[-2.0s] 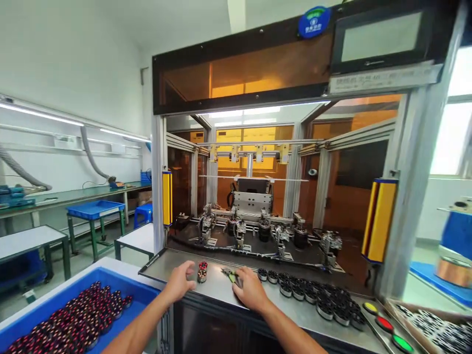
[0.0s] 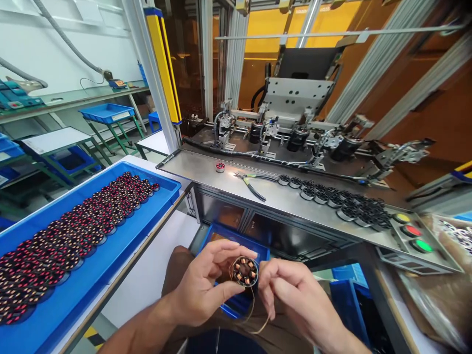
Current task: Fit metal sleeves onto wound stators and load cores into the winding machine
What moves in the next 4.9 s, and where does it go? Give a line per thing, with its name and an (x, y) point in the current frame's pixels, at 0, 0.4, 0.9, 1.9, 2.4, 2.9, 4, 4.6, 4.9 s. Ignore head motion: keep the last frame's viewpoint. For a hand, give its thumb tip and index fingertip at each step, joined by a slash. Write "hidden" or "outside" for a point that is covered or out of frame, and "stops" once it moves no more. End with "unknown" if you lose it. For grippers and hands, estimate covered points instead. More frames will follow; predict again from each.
copper-wound stator: (244, 271) (240, 276) (248, 279) (242, 283) (240, 282) (246, 286) (256, 299) (258, 294) (257, 290)
left hand: (242, 290)/(237, 249) (248, 300)/(235, 249) (249, 300)/(245, 257) (248, 296)/(248, 270) (249, 302)/(246, 265) (253, 308)/(257, 271) (265, 330)/(269, 291) (272, 327)/(263, 275) (270, 319)/(255, 272)
right hand: (267, 284)/(262, 294) (260, 306)/(270, 323) (267, 282)/(271, 297) (263, 286)/(263, 283) (263, 290)/(262, 298) (272, 291)/(272, 302) (275, 331)/(266, 294) (278, 308)/(278, 306) (276, 297)/(272, 300)

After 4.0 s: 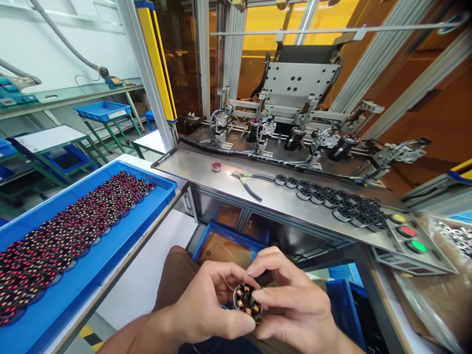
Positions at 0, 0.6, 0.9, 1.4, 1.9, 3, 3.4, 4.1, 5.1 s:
copper-wound stator: (248, 302) (251, 296) (250, 293) (252, 283) (251, 284) (252, 292) (250, 302) (256, 297) (260, 292)
left hand: (256, 335)/(261, 294) (263, 332)/(255, 278) (261, 323)/(247, 276) (245, 291)/(258, 276) (231, 303)/(247, 283) (260, 324)/(254, 280) (242, 322)/(246, 275) (253, 300)/(258, 293) (248, 304)/(247, 269)
right hand: (265, 338)/(256, 299) (270, 312)/(269, 310) (268, 300)/(264, 303) (272, 294)/(266, 294) (272, 282)/(266, 294) (264, 277)/(261, 296) (271, 298)/(263, 302) (276, 314)/(271, 299) (290, 289)/(281, 298)

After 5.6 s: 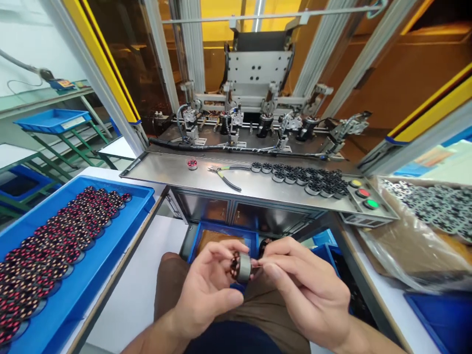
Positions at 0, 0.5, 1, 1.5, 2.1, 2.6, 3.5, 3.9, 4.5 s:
copper-wound stator: (241, 267) (249, 274) (252, 280) (233, 257) (240, 269) (240, 268) (230, 280) (233, 274) (231, 271)
left hand: (240, 295)/(233, 259) (250, 297)/(251, 263) (246, 294)/(261, 260) (237, 281)/(230, 255) (241, 302)/(234, 262) (257, 292)/(245, 253) (233, 296)/(237, 268) (231, 284)/(241, 266) (239, 293)/(238, 259)
right hand: (270, 269)/(260, 274) (272, 270)/(261, 273) (271, 274)/(262, 284) (247, 276)/(247, 296) (253, 276)/(229, 274) (263, 280)/(260, 260) (258, 260)/(259, 270) (255, 281)/(254, 288) (258, 284)/(246, 283)

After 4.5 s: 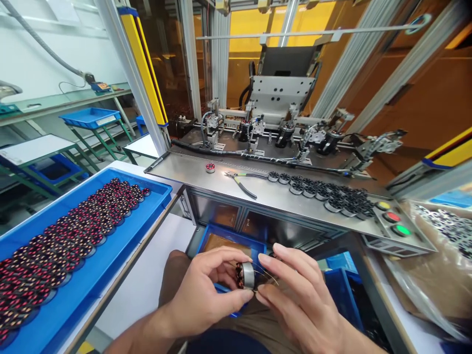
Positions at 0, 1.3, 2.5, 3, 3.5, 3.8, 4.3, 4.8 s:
copper-wound stator: (246, 275) (206, 254) (226, 253) (225, 261) (226, 260) (226, 261) (227, 266) (231, 270)
green-handled wire cutters: (240, 180) (238, 179) (264, 306) (256, 303) (254, 304) (257, 303) (253, 303) (255, 298)
left hand: (252, 298)/(252, 264) (209, 263)/(208, 244) (232, 267)/(229, 242) (231, 274)/(230, 249) (232, 274)/(230, 249) (230, 273)/(230, 250) (225, 273)/(230, 263) (228, 276)/(233, 264)
right hand: (272, 292)/(261, 289) (235, 188)/(239, 172) (264, 327)/(255, 288) (261, 320)/(245, 281) (262, 318)/(244, 282) (263, 314)/(248, 282) (260, 313)/(245, 276) (262, 310)/(247, 277)

